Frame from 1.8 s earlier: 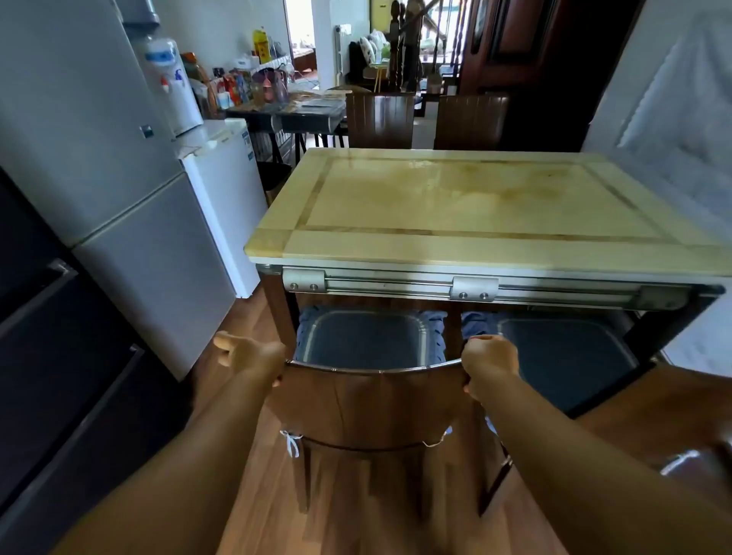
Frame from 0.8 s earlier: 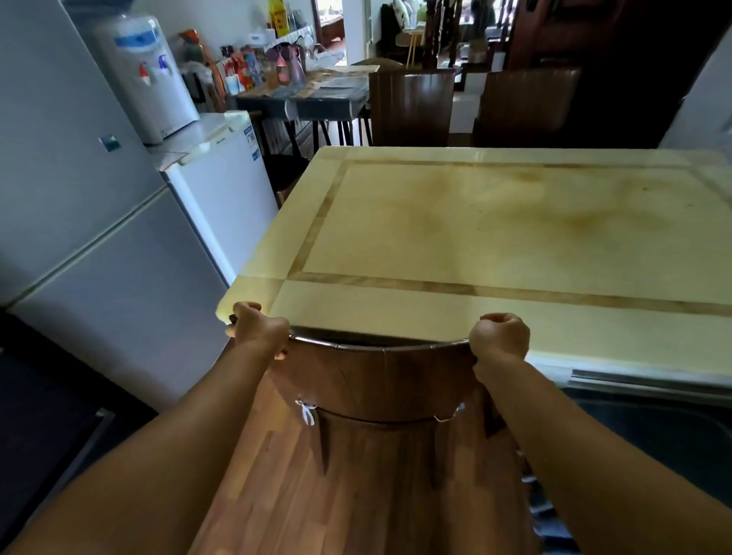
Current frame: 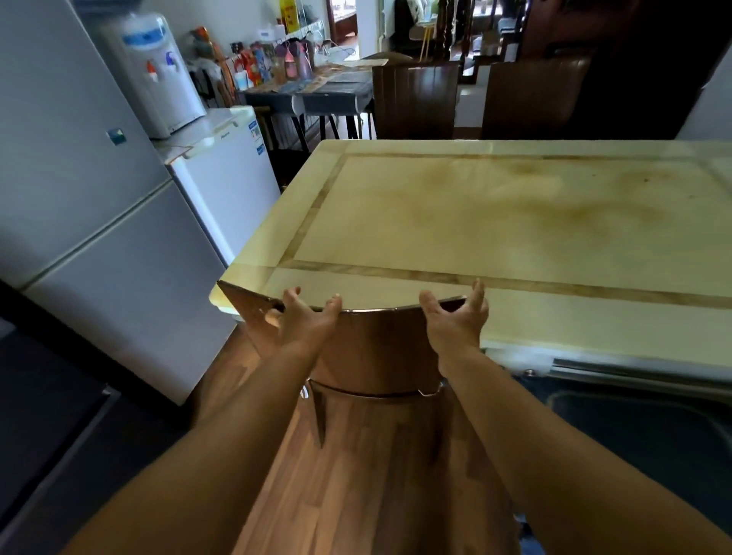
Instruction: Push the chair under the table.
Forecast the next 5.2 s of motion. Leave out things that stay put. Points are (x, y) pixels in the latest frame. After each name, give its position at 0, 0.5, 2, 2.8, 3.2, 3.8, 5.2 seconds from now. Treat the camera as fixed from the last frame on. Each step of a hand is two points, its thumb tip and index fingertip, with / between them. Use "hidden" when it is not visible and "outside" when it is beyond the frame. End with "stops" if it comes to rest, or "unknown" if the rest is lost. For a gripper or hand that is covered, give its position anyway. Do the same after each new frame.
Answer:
wooden chair with blue cushion: (366, 352) (348, 348) (348, 348) (348, 348) (348, 348) (348, 348) hidden
wooden chair with blue cushion: (646, 452) (646, 452) outside outside (726, 406) outside outside
left hand: (336, 293)/(298, 287) (660, 539)/(652, 549) outside (675, 379)/(622, 364) (639, 337)/(601, 328) outside/(656, 317) outside
right hand: (424, 290)/(476, 279) (674, 484)/(648, 471) outside unknown

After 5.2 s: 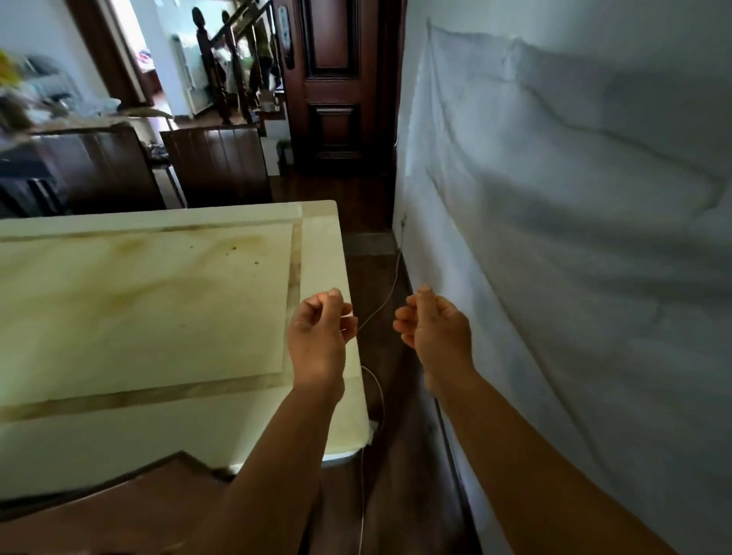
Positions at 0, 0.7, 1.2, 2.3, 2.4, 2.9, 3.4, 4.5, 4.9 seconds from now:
left hand: (332, 288)/(343, 297) (253, 235)/(263, 240) (233, 232)/(243, 233) (293, 143)/(298, 146) (294, 134)/(300, 137) (275, 121)/(280, 123) (236, 112)/(239, 115) (242, 114)/(242, 117) (250, 116)/(250, 117)
right hand: (427, 283)/(407, 299) (299, 206)/(289, 221) (255, 204)/(253, 218) (309, 139)/(306, 146) (309, 130)/(307, 137) (288, 112)/(286, 121) (244, 97)/(244, 102) (212, 103)/(220, 107) (225, 99)/(231, 104)

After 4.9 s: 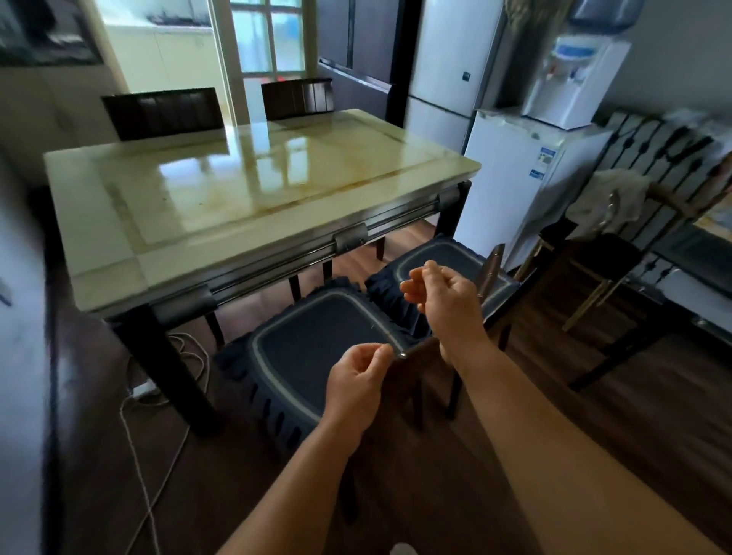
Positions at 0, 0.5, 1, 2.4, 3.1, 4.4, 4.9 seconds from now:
wooden chair with blue cushion: (403, 378) (403, 378) (405, 367) (288, 287) (285, 283) (311, 267) (311, 267)
left hand: (387, 341)/(392, 344) (356, 333)/(395, 352) (328, 340)/(361, 349) (165, 233)/(198, 239) (180, 226)/(165, 249) (566, 206)/(573, 217) (543, 207)/(547, 231)
right hand: (431, 262)/(411, 275) (478, 250)/(469, 261) (475, 252)/(484, 246) (337, 192)/(338, 188) (329, 181)/(343, 194) (584, 170)/(567, 180) (589, 199)/(593, 194)

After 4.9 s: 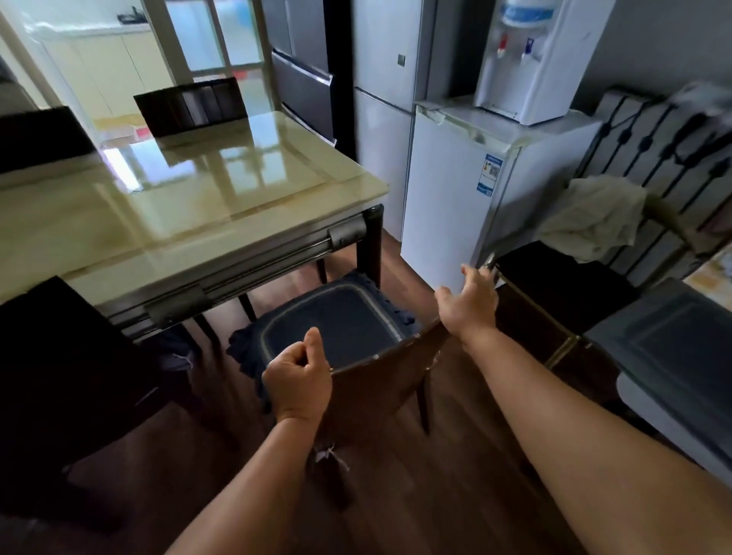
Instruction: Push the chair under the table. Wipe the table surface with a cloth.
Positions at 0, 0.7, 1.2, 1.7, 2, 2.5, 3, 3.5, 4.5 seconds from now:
wooden chair with blue cushion: (383, 378) (326, 365) (315, 296) (299, 256) (296, 251) (297, 246) (380, 210) stops
left hand: (310, 326)/(321, 365) (205, 317)/(211, 321) (208, 253)/(215, 252) (189, 233)/(205, 219) (180, 231)/(192, 234) (215, 210)/(213, 220) (349, 192)/(354, 198) (609, 211)/(615, 226) outside
right hand: (438, 287)/(459, 272) (412, 277)/(425, 265) (379, 213)/(389, 202) (348, 183)/(357, 176) (348, 181)/(355, 175) (331, 174)/(352, 185) (410, 176)/(392, 194) (658, 220)/(626, 228) outside

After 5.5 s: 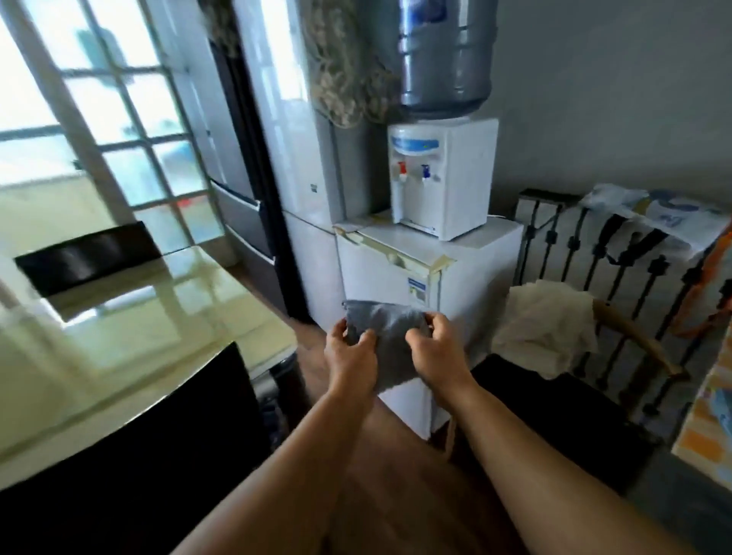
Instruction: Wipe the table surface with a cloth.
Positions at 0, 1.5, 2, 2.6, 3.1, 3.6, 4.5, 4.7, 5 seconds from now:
gray-blue cloth: (387, 338) outside outside hidden outside outside outside outside outside
left hand: (373, 328)/(361, 316) outside outside outside outside outside outside outside outside
right hand: (409, 329)/(410, 318) outside outside outside outside outside outside outside outside

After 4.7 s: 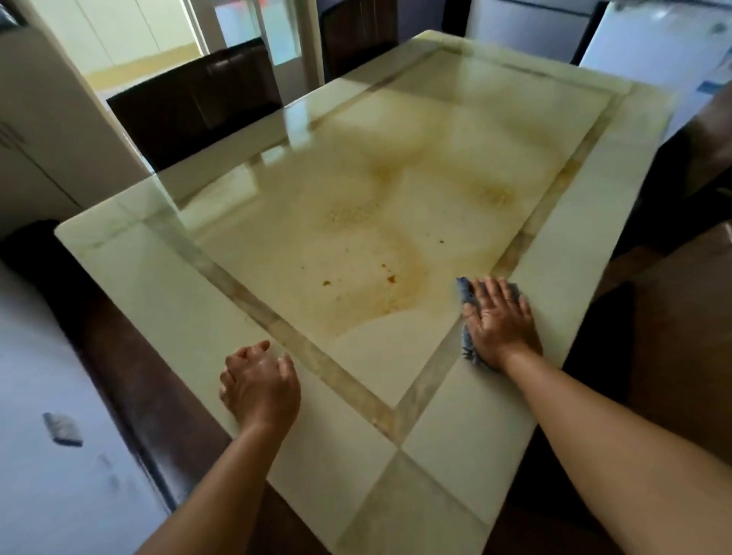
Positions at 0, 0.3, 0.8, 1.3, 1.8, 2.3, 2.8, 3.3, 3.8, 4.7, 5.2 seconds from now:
gray-blue cloth: (485, 317) (479, 262) (292, 335) (370, 272) (228, 329) (386, 282) (444, 304) (354, 421) (463, 383) (248, 352) (133, 260)
left hand: (280, 355)/(266, 346) (262, 323)/(250, 318) (245, 313)/(243, 308) (214, 324)/(217, 319) (206, 323)/(203, 311) (226, 330)/(224, 316) (326, 326)/(322, 317) (312, 351)/(315, 340) (323, 360)/(327, 350) (203, 301)/(219, 304) (83, 237)/(107, 238)
right hand: (467, 302)/(477, 275) (460, 243)/(483, 227) (259, 336)/(272, 293) (356, 260)/(357, 240) (207, 337)/(204, 298) (360, 275)/(385, 245) (427, 295)/(436, 266) (316, 419)/(325, 366) (439, 366)/(464, 329) (216, 368)/(221, 340) (103, 272)/(92, 236)

